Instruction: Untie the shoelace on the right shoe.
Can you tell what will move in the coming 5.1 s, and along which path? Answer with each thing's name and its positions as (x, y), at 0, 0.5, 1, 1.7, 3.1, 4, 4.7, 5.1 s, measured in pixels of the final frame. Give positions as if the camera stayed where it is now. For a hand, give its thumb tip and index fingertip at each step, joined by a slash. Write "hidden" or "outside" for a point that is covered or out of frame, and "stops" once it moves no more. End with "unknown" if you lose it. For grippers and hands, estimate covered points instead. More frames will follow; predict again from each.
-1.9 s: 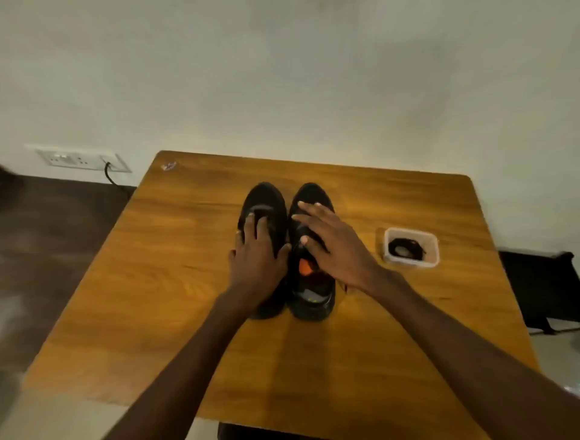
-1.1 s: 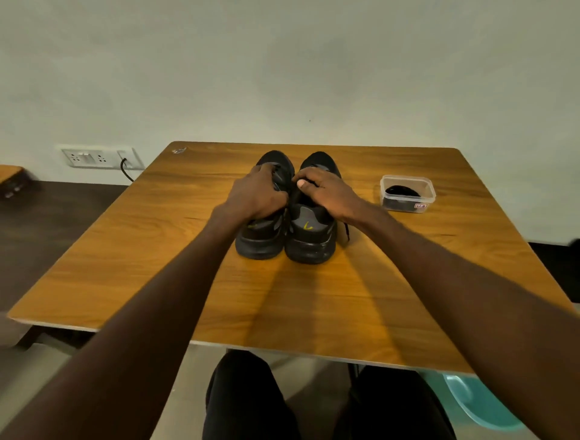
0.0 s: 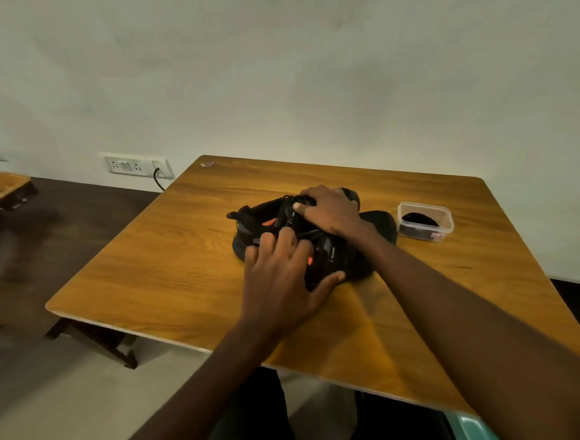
black sneaker: (292, 220) (332, 233) (371, 275) (376, 281) stops
black sneaker: (328, 254) (303, 266) stops
black shoelace: hidden (332, 215) (332, 215) (373, 242) (372, 240) (370, 239) (375, 247) (374, 244)
left hand: (335, 270)/(306, 252) (272, 243)/(257, 219) (331, 245)/(317, 214) (354, 227)/(352, 228) (348, 221)/(345, 224) (342, 213)/(335, 224) (343, 203)/(334, 205) (375, 236)/(374, 235)
right hand: (293, 202)/(299, 191) (326, 233)/(343, 219) (352, 273)/(387, 251) (353, 280)/(387, 260) (415, 237)/(402, 229) (400, 240)/(398, 242) (442, 244)/(449, 237) (386, 239)/(376, 225)

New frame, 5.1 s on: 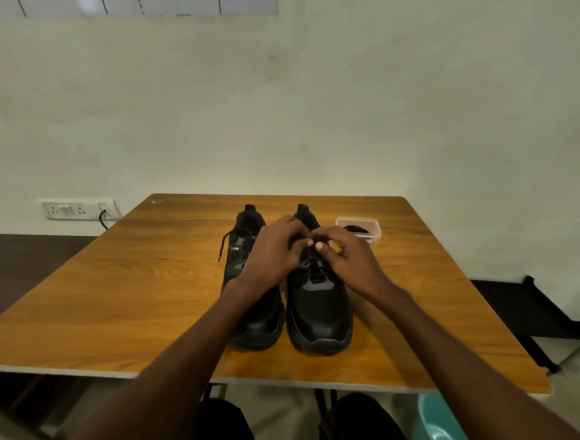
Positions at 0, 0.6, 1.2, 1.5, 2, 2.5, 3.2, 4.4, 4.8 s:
black sneaker: (315, 282) (315, 282) (315, 282) (315, 282) (315, 282) (315, 282) (316, 283) (321, 292) (319, 294)
black shoelace: (314, 251) (308, 248) (310, 245) (309, 243) (311, 245) (314, 252) (315, 256) (319, 264) (318, 267)
left hand: (310, 241)/(309, 239) (293, 235)/(296, 236) (296, 239)/(301, 226) (283, 221)/(292, 226) (268, 219)/(280, 216) (222, 203)/(222, 189) (314, 249)/(310, 240) (310, 254)/(315, 245) (311, 254)/(316, 247)
right hand: (320, 243)/(311, 232) (319, 249)/(313, 235) (320, 242)/(318, 226) (321, 228)/(323, 207) (356, 233)/(354, 218) (414, 231)/(394, 245) (305, 285)/(313, 235) (313, 295)/(326, 235) (312, 306)/(327, 243)

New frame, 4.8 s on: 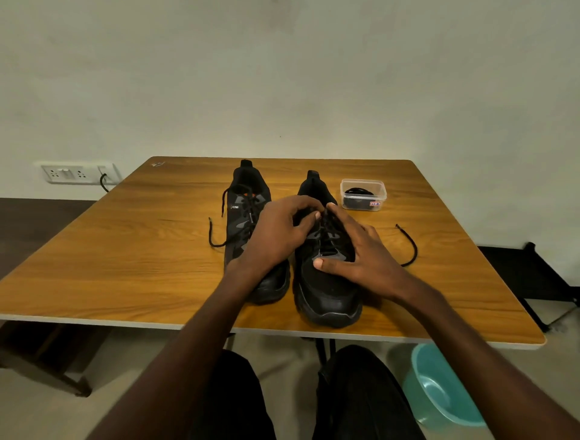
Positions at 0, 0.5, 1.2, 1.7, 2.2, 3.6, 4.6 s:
left hand: (317, 212)/(322, 206) (319, 207)/(320, 204) (313, 218)/(314, 220) (319, 207)/(320, 210) (309, 212)/(313, 207) (300, 209)/(299, 204) (295, 193)/(293, 197)
right hand: (316, 263)/(333, 202) (314, 265)/(332, 199) (316, 283)/(331, 207) (316, 266)/(329, 202) (310, 268)/(329, 194) stops

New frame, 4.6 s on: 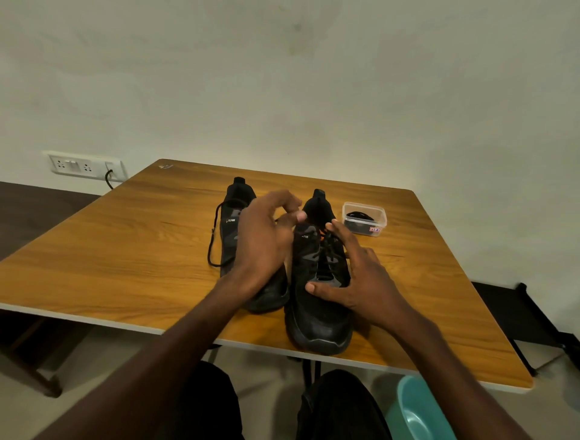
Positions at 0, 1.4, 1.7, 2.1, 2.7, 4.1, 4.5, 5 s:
black shoelace: (318, 242) (321, 242) (324, 238) (322, 240) (323, 243) (340, 238) (330, 245) (350, 254)
left hand: (300, 212)/(298, 215) (320, 254)/(315, 213) (320, 256)/(316, 218) (317, 258)/(312, 219) (313, 250)/(312, 217) (319, 255)/(322, 222) stops
right hand: (308, 288)/(335, 218) (322, 238)/(315, 225) (335, 228)/(327, 225) (320, 227)/(316, 220) (327, 229)/(327, 221) (355, 250)/(369, 207) (334, 233)/(322, 213) (403, 229)/(394, 226)

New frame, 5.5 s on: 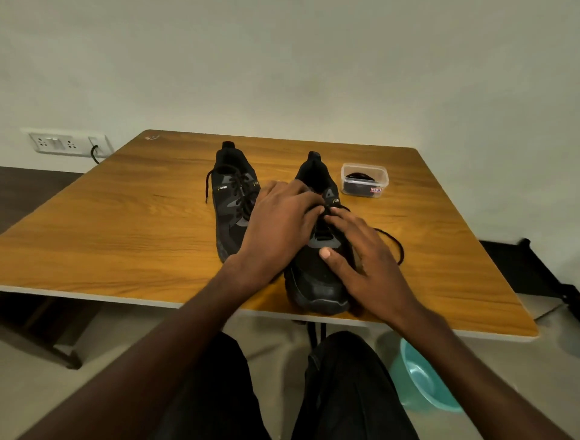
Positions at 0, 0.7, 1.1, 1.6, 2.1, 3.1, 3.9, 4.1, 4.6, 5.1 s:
left hand: (319, 205)/(320, 199) (298, 203)/(308, 194) (314, 193)/(318, 196) (311, 184)/(317, 188) (313, 193)/(317, 190) (316, 197)/(315, 190) (310, 195)/(309, 192) (301, 176)/(302, 177) (286, 170)/(291, 175) (322, 194)/(320, 186)

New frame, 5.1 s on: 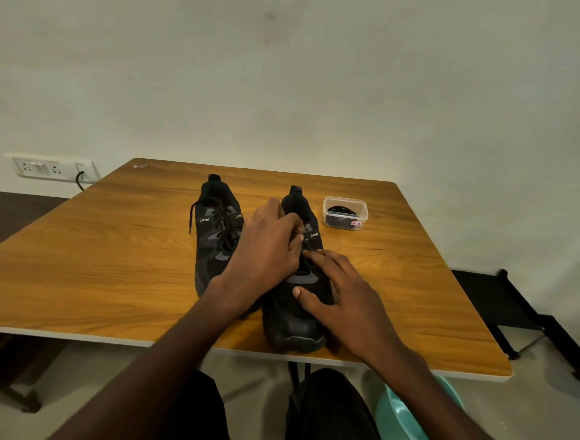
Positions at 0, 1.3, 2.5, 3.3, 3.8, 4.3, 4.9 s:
black shoelace: (304, 251) (301, 248) (303, 244) (316, 235) (322, 234) (313, 232) (304, 244)
left hand: (301, 231)/(300, 222) (298, 234)/(300, 239) (300, 248)/(287, 214) (299, 250)/(284, 215) (300, 249)/(286, 215) (298, 250)/(284, 219) (299, 251)/(284, 221)
right hand: (298, 291)/(307, 247) (287, 281)/(302, 217) (305, 230)/(303, 229) (344, 231)/(345, 212) (360, 211)/(364, 202) (342, 210)/(335, 204) (300, 225)/(294, 221)

